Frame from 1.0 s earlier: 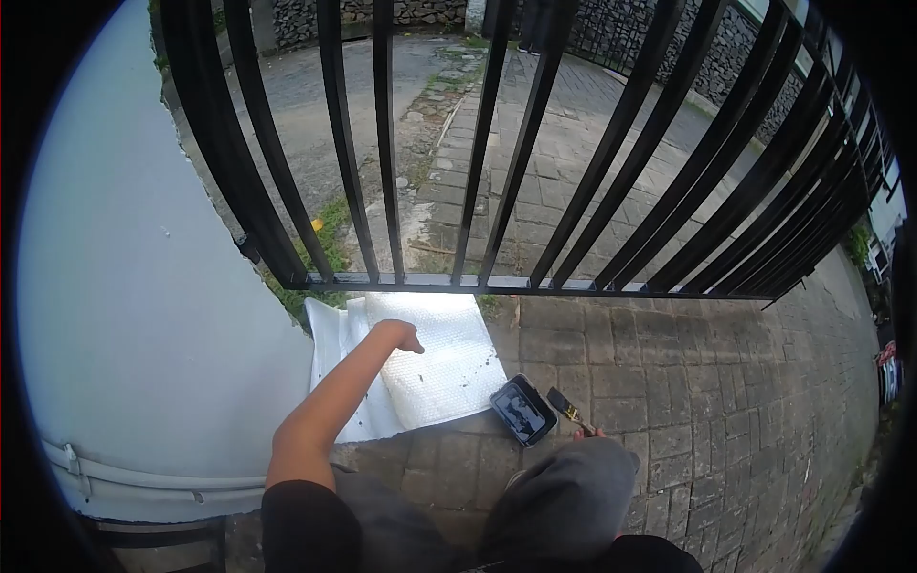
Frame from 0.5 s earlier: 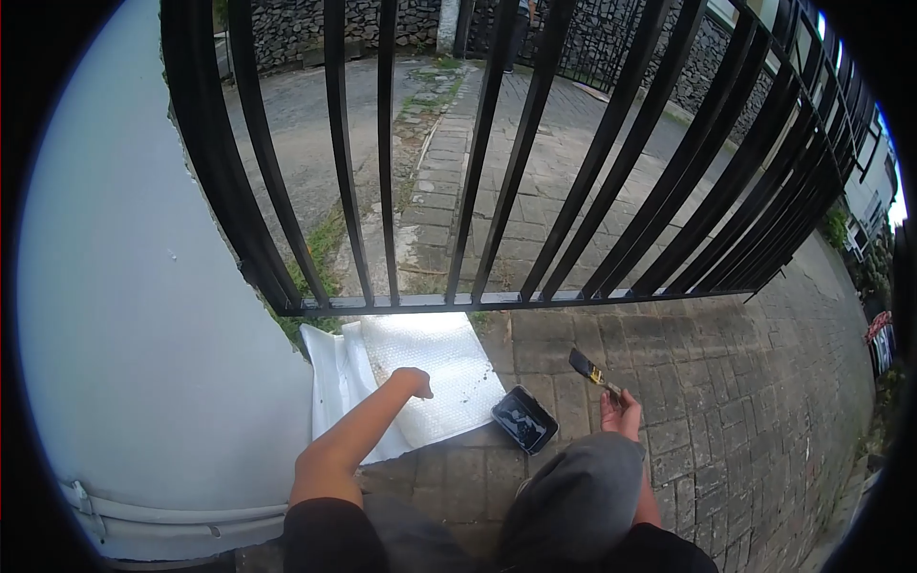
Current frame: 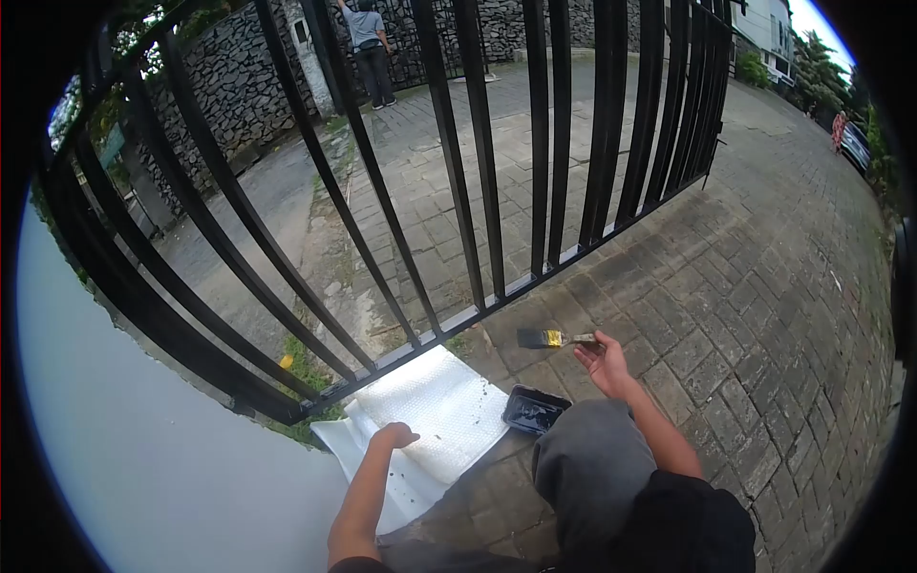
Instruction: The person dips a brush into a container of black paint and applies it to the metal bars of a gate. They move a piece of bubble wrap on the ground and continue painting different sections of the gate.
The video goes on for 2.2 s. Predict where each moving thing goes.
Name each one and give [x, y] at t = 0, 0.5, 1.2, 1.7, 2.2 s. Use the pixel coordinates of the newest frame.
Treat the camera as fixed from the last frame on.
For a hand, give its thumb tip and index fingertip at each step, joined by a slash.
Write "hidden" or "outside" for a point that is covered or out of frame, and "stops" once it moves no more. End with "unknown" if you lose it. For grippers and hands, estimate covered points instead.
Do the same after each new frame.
paintbrush with black bristles: [555, 340] [568, 408] [542, 407] [538, 408] [561, 418]
right hand: [598, 332]/[590, 335] [593, 394]/[596, 396] [567, 473]/[566, 464] [565, 447]/[571, 445] [594, 412]/[597, 405]

